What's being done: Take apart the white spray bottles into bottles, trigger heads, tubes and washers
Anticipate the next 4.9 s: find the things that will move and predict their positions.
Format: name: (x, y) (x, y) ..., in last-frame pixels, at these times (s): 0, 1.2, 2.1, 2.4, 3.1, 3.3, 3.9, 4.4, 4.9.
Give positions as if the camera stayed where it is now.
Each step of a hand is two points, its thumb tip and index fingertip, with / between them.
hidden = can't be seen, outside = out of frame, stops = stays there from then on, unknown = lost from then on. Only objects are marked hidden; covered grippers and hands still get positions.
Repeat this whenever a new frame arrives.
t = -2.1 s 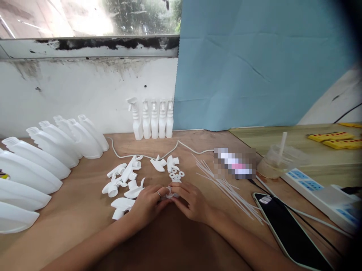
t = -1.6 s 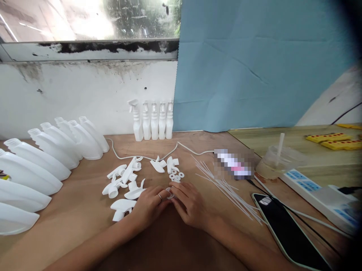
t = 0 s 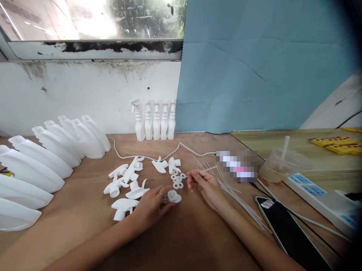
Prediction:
white trigger spray head: (173, 197) (170, 198) (195, 184) (221, 164) (215, 161) (218, 160) (216, 160) (201, 170) (201, 171)
thin white dip tube: (203, 171) (190, 168) (181, 154) (187, 161) (190, 147) (187, 150) (185, 151) hidden hidden
white plastic bottle: (90, 141) (90, 141) (90, 141) (87, 138) (119, 129) (135, 150) (138, 153) (159, 174) (160, 174)
left hand: (172, 203)/(173, 191) (173, 203)/(171, 194) (137, 153)/(133, 144) (101, 134)/(74, 132) (124, 141)/(116, 115) (135, 160)/(144, 140) (134, 160)/(148, 144) (159, 188)/(177, 170) (159, 189)/(180, 171)
right hand: (192, 173)/(188, 175) (170, 190)/(173, 198) (192, 185)/(192, 171) (213, 164)/(211, 160) (218, 157)/(214, 159) (215, 159)/(214, 159) (213, 159)/(212, 161) (194, 175)/(192, 169) (194, 174)/(193, 174)

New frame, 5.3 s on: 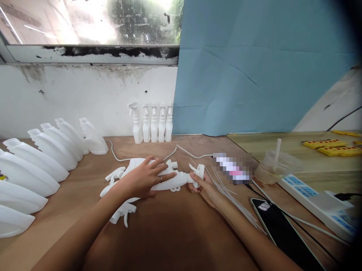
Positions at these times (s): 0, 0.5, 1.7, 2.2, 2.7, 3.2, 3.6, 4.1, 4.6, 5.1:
white trigger spray head: (198, 173) (198, 174) (201, 173) (204, 169) (209, 172) (212, 164) (203, 135) (114, 105) (121, 107) (127, 108)
white plastic bottle: (158, 177) (158, 178) (162, 179) (168, 181) (174, 186) (173, 218) (173, 189) (119, 134) (125, 132) (130, 131)
left hand: (156, 191)/(175, 174) (156, 192)/(176, 174) (159, 195)/(179, 174) (162, 195)/(180, 172) (168, 204)/(184, 175) (163, 203)/(174, 190) (160, 189)/(167, 172) (121, 141)/(111, 134) unknown
right hand: (190, 174)/(192, 176) (191, 174)/(192, 172) (193, 172)/(196, 170) (198, 178)/(190, 168) (196, 181)/(195, 168) (213, 178)/(197, 168) (205, 168)/(192, 163) (175, 206)/(168, 208) (178, 192)/(172, 193) (181, 186)/(175, 188)

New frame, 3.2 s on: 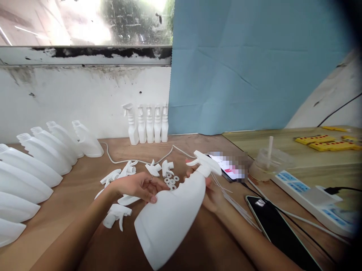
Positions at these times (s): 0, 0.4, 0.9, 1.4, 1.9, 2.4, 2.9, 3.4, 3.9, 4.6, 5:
white trigger spray head: (205, 164) (195, 135) (108, 107) (116, 109) (122, 110) stops
white plastic bottle: (169, 220) (168, 191) (114, 136) (121, 134) (126, 132) stops
white trigger spray head: (129, 200) (129, 200) (129, 200) (129, 200) (129, 200) (133, 198) (157, 203) (164, 207) (159, 208) (153, 209) (156, 209)
left hand: (158, 206)/(170, 192) (154, 191)/(163, 174) (116, 143)/(105, 136) unknown
right hand: (207, 178)/(192, 168) (199, 168)/(187, 163) (171, 207)/(164, 210) (174, 193)/(169, 194) (177, 187)/(172, 189) (172, 192)/(167, 184) (171, 192)/(169, 194) (171, 192)/(168, 195) (173, 191)/(171, 190) (161, 206)/(154, 206) (161, 204)/(158, 199)

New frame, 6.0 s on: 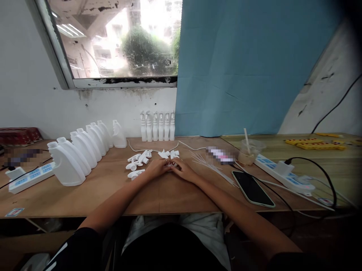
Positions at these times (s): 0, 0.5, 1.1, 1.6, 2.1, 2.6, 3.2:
thin white dip tube: hidden hidden hidden (195, 156) (212, 143) (182, 134) (175, 138)
right hand: (171, 167)/(169, 165) (172, 166)/(170, 165) (197, 158)/(199, 157) (197, 155)/(198, 153) (216, 137)/(214, 130) (174, 155)/(172, 159) (171, 160)/(172, 162)

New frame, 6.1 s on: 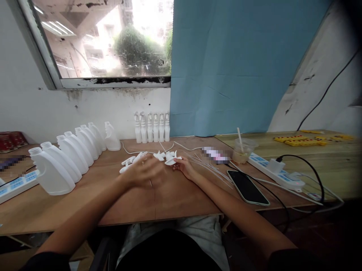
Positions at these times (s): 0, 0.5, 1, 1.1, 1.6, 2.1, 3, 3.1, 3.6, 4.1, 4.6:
white trigger spray head: (171, 160) (171, 161) (171, 161) (171, 161) (190, 150) (197, 148) (178, 152) (179, 153) (181, 156) stops
thin white dip tube: (162, 148) (161, 146) (160, 147) (161, 146) (170, 147) (173, 144) hidden hidden hidden hidden hidden
white plastic bottle: (112, 139) (113, 137) (113, 138) (114, 138) (138, 149) (136, 151) (152, 159) (152, 159) (153, 160) stops
left hand: (153, 166)/(152, 160) (121, 137)/(106, 132) (119, 137)/(106, 133) (121, 137)/(109, 133) (143, 155)/(142, 140) (140, 157)/(141, 143) (154, 167)/(159, 151) (154, 169)/(160, 152) (156, 170)/(162, 153) stops
right hand: (174, 160)/(176, 160) (174, 159)/(175, 161) (174, 160)/(175, 160) (174, 160)/(175, 159) (192, 147)/(192, 148) (200, 147)/(200, 147) (176, 158)/(179, 152) (175, 159)/(178, 152) stops

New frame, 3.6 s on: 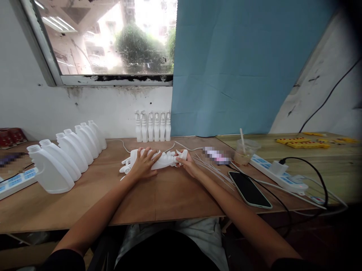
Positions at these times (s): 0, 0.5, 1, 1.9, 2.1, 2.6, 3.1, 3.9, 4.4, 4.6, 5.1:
left hand: (157, 170)/(163, 153) (156, 170)/(163, 154) (156, 171)/(163, 155) (158, 172)/(164, 155) (159, 172)/(165, 155) (157, 172)/(164, 155) (157, 172)/(163, 153) (159, 174)/(165, 155) (160, 174)/(165, 154) (161, 173)/(166, 154) (157, 167)/(155, 146)
right hand: (177, 159)/(181, 154) (176, 159)/(180, 154) (176, 161)/(180, 154) (178, 156)/(182, 154) (178, 155)/(183, 154) (177, 159)/(182, 154) (177, 160)/(179, 150) (178, 162)/(175, 154) (180, 162)/(175, 155) (180, 161)/(175, 154) (184, 157)/(184, 153)

